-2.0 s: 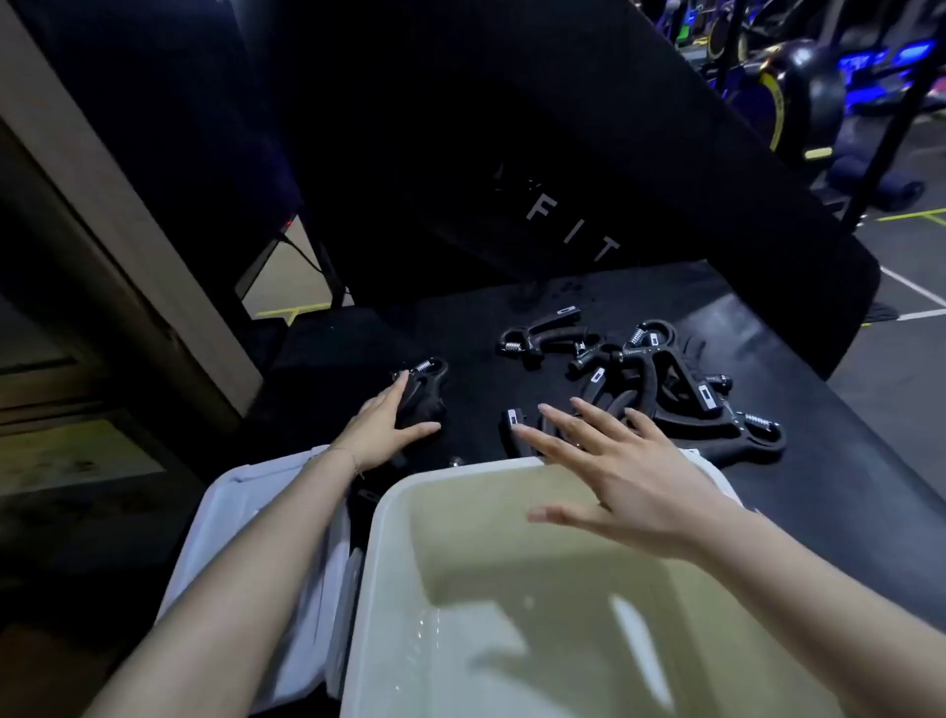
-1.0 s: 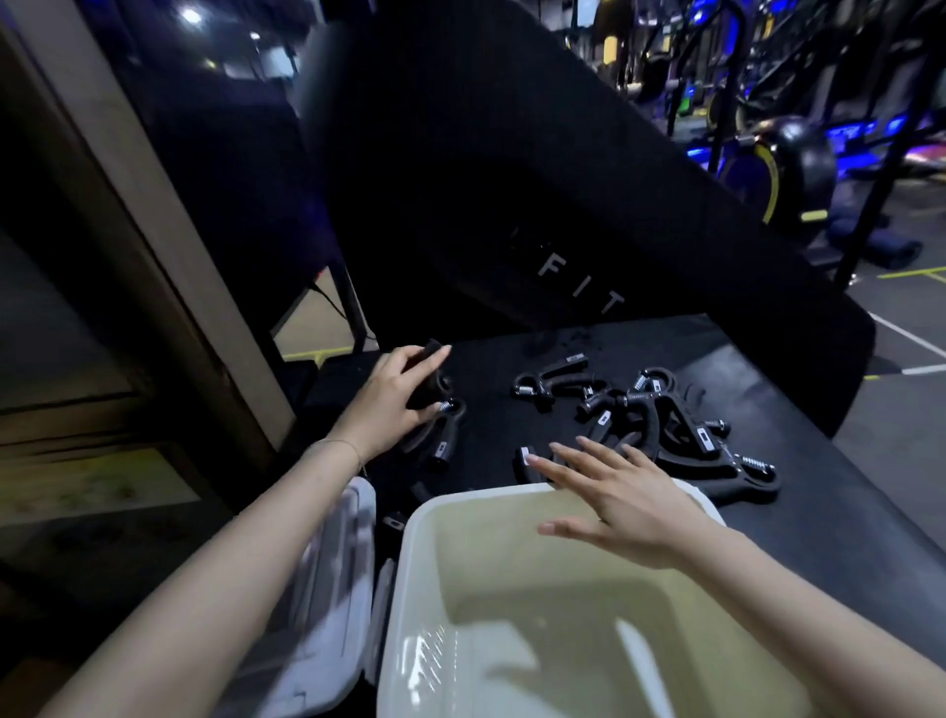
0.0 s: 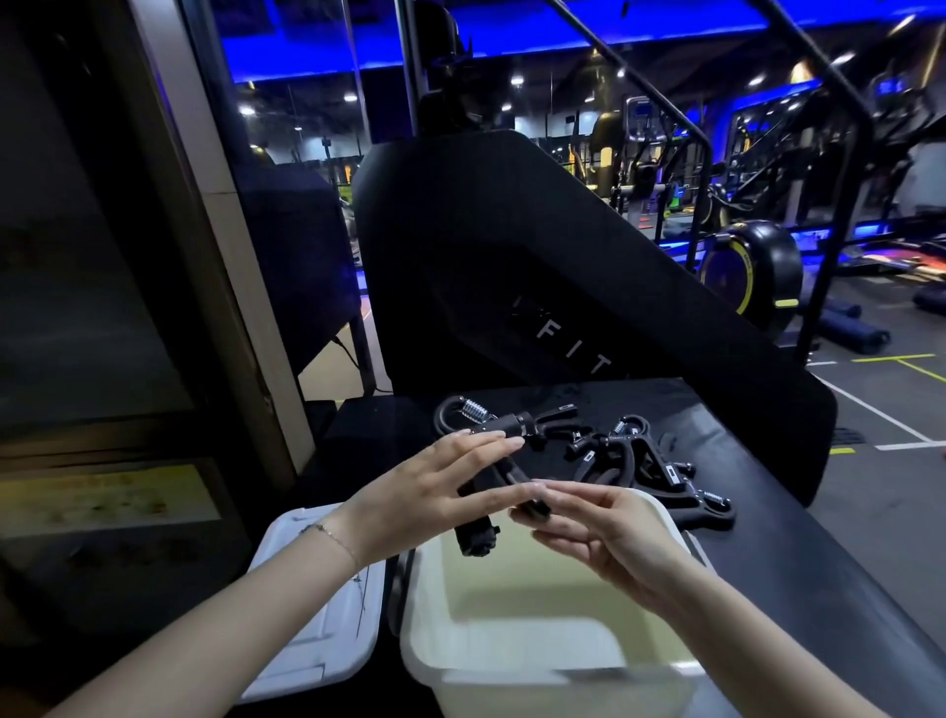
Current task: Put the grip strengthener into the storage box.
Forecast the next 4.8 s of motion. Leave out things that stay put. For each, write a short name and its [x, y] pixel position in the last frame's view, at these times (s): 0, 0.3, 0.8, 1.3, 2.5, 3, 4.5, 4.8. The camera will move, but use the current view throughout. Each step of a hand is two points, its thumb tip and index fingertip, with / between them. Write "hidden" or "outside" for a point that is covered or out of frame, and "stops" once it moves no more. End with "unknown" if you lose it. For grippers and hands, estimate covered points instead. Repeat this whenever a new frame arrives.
black grip strengthener: [485, 471] [494, 443] [500, 493] [515, 549] [504, 636] [505, 637] [493, 626] [493, 626]
black grip strengthener: [646, 456] [646, 456] [646, 456] [646, 456] [646, 456] [654, 439] [579, 433] [581, 474]
left hand: [465, 477]/[534, 469] [459, 496]/[510, 392] [544, 556]/[549, 419] [557, 614]/[563, 486] [540, 704]/[545, 590] [538, 710]/[542, 602] [557, 448]/[549, 479] [560, 477]/[562, 511]
right hand: [542, 496]/[522, 486] [542, 492]/[528, 469] [532, 538]/[523, 511] [618, 450]/[605, 452] [613, 462]/[647, 428] [627, 459]/[661, 423] [605, 521]/[594, 381] [619, 576]/[596, 420]

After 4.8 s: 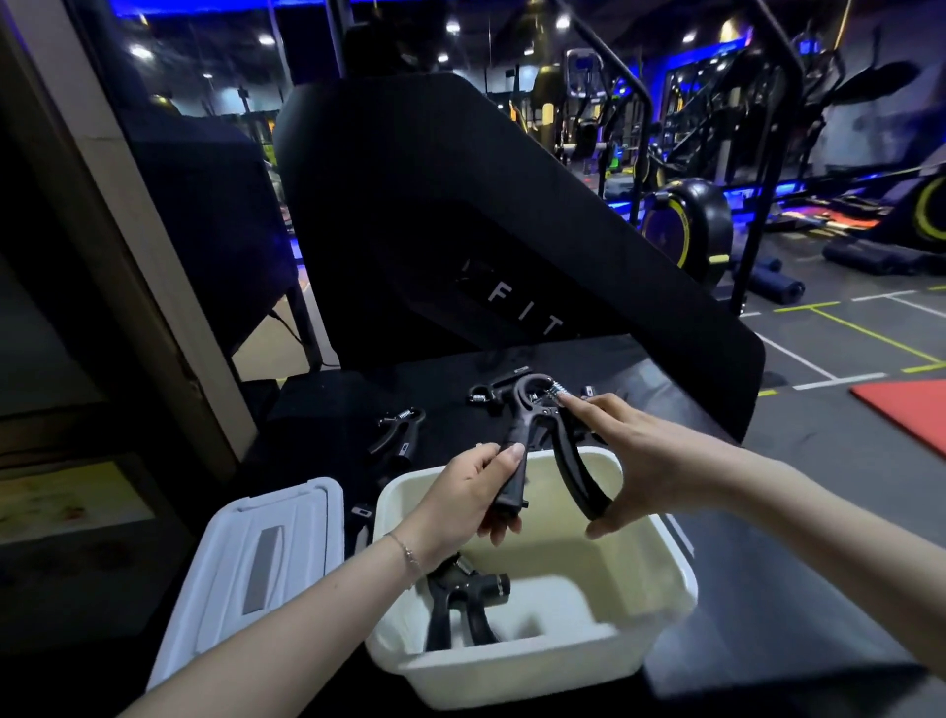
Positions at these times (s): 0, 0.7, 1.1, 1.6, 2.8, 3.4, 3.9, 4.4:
black grip strengthener: [544, 441] [550, 521] [531, 543] [532, 581] [550, 586] stops
black grip strengthener: [399, 434] [399, 434] [399, 434] [399, 434] [413, 367] [461, 379] [464, 456] [465, 496]
left hand: [521, 445]/[524, 479] [443, 402]/[438, 392] [434, 440]/[421, 405] [431, 461]/[416, 418] [413, 371]/[411, 347] [435, 386]/[476, 358] [512, 446]/[477, 339] [512, 466]/[495, 429]
right hand: [584, 538]/[554, 382] [618, 596]/[551, 467] [611, 605]/[535, 497] [609, 640]/[541, 544] [549, 573]/[521, 520] [464, 461]/[500, 331] [489, 547]/[495, 398] [487, 581]/[491, 436]

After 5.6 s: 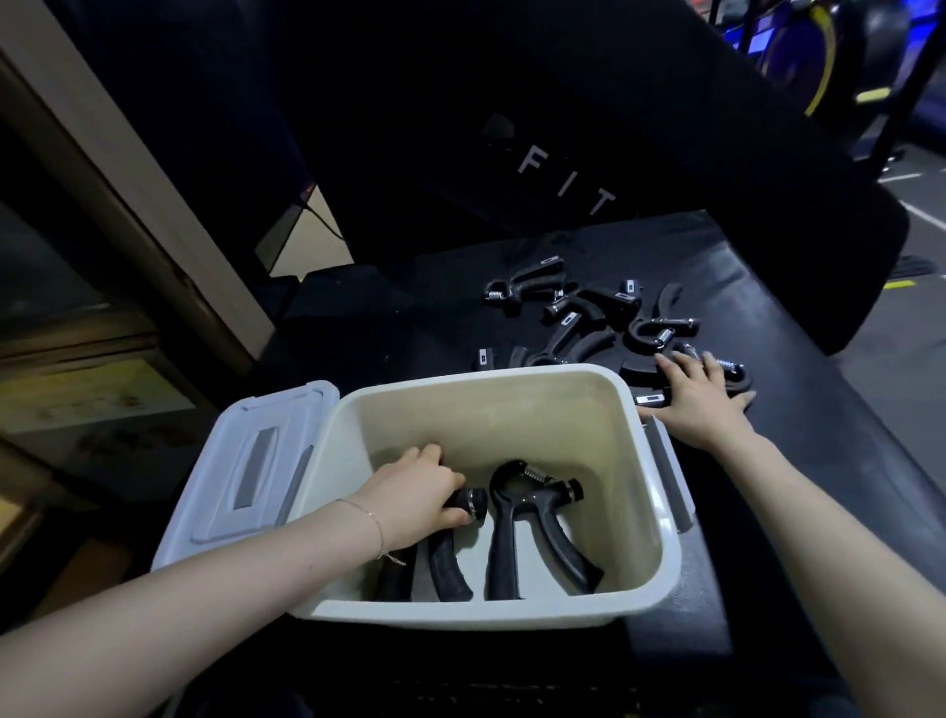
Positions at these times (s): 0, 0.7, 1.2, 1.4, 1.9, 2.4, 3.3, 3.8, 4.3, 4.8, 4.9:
black grip strengthener: [695, 380] [710, 355] [564, 198] [469, 260] [383, 343] [410, 320] [493, 443] [518, 511] [529, 528] [533, 515] [533, 515]
left hand: [470, 511]/[454, 483] [494, 482]/[484, 467] [509, 267]/[539, 285] [477, 279]/[524, 285] [360, 333]/[394, 326] [363, 292]/[398, 302] [425, 358]/[435, 363] [410, 352]/[418, 358] [408, 345]/[421, 319] [486, 393]/[521, 326] [489, 409]/[524, 345]
right hand: [622, 404]/[659, 352] [631, 388]/[670, 331] [479, 296]/[539, 144] [389, 394]/[422, 209] [326, 488]/[311, 295] [381, 459]/[438, 248] [519, 542]/[486, 350] [558, 587]/[514, 447] [573, 592]/[524, 453] [496, 386]/[488, 327] [501, 397]/[491, 317]

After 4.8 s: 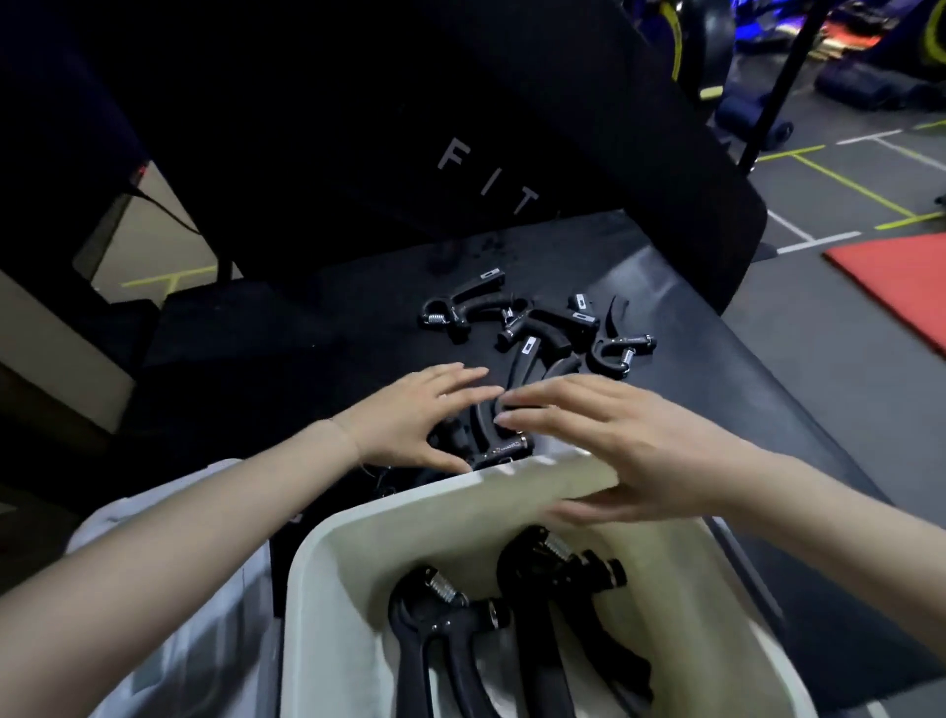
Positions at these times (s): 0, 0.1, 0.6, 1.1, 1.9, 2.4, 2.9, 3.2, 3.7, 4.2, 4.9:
black grip strengthener: [473, 438] [473, 438] [473, 438] [461, 437] [430, 486] [478, 710] [420, 662] [429, 687] [435, 670] [442, 650] [442, 650]
black grip strengthener: hidden hidden [258, 581] [258, 581] [258, 581] [258, 581] [258, 581] [258, 581] [258, 581] [258, 581] [294, 530]
left hand: [473, 468]/[501, 379] [471, 478]/[503, 397] [479, 500]/[510, 422] [483, 451]/[488, 417] [325, 273]/[426, 326] [382, 469]/[442, 506] [377, 501]/[387, 454] [256, 513]/[255, 453] [304, 540]/[285, 463] [341, 555]/[327, 462] [350, 519]/[345, 456]
right hand: [534, 504]/[498, 416] [537, 515]/[495, 398] [531, 512]/[492, 400] [536, 513]/[491, 405] [495, 623]/[475, 372] outside/[471, 565] outside/[428, 527] outside/[428, 577] outside/[440, 580] [393, 638]/[393, 534] [355, 570]/[330, 467]

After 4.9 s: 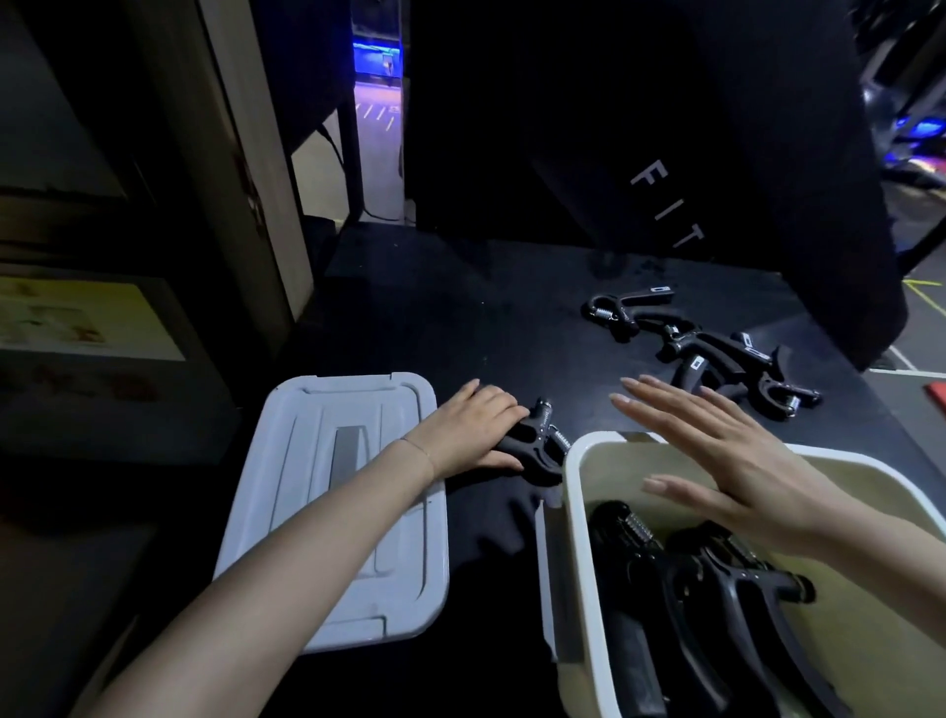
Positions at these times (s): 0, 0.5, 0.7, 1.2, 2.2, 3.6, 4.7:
black grip strengthener: [525, 441] [553, 368] [613, 346] outside outside [767, 596] [767, 596]
black grip strengthener: [628, 314] [628, 314] [628, 314] [628, 314] [628, 314] [628, 314] [674, 304]
left hand: [521, 460]/[521, 404] [532, 391]/[516, 336] [573, 371]/[552, 303] [908, 300]/[858, 372] [913, 501]/[869, 376] [670, 347]/[657, 303] [697, 313]/[671, 319]
right hand: [646, 479]/[616, 388] [647, 492]/[611, 395] [675, 498]/[648, 372] [924, 563]/outside [943, 695]/[928, 430] [869, 518]/[826, 408] [817, 443]/[781, 425]

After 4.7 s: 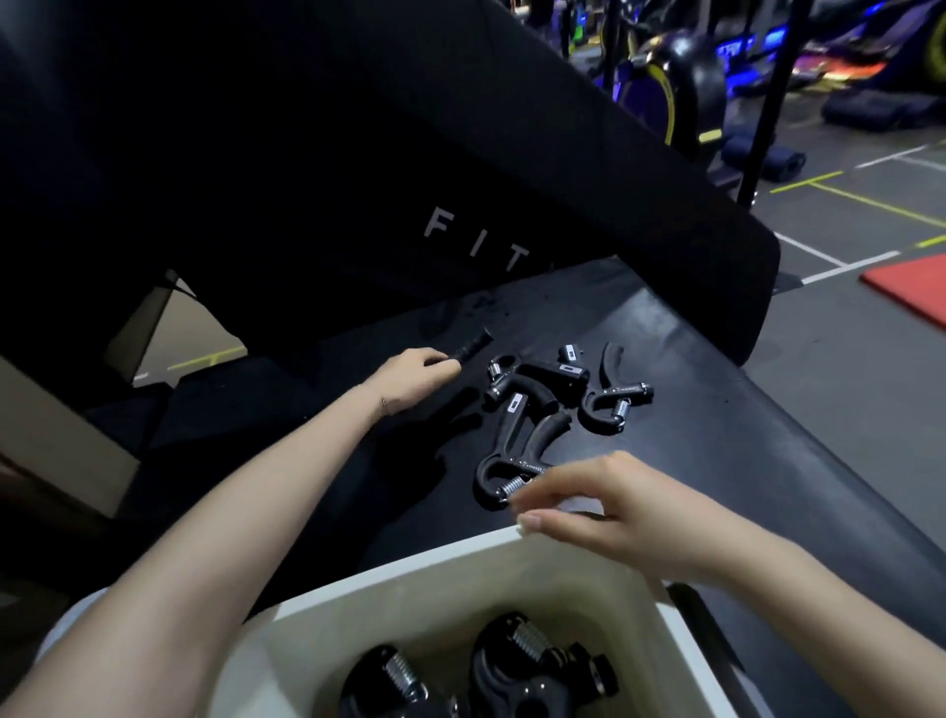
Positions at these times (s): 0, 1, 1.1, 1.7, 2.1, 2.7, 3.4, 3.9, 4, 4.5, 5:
black grip strengthener: [451, 360] [403, 420] [386, 458] [365, 607] outside outside outside outside outside outside outside
black grip strengthener: [516, 452] [516, 452] [516, 452] [516, 452] [516, 452] [516, 452] [524, 436] [534, 392] [535, 373] [442, 358] outside
left hand: [463, 366]/[457, 374] [363, 403]/[331, 264] [391, 469]/[307, 249] outside/[451, 426] outside/[437, 546] outside/[450, 653] outside/[452, 663] outside/[445, 661] outside/[442, 662] [373, 603]/[349, 455] [287, 694]/[322, 604]
right hand: [520, 514]/[503, 494] [481, 449]/[449, 425] [469, 470]/[437, 439] [410, 635]/[408, 561] [565, 425]/[545, 426] [504, 490]/[484, 426] [501, 480]/[485, 441] [489, 466]/[496, 381] [483, 454]/[498, 368] [335, 446]/[369, 310] unknown

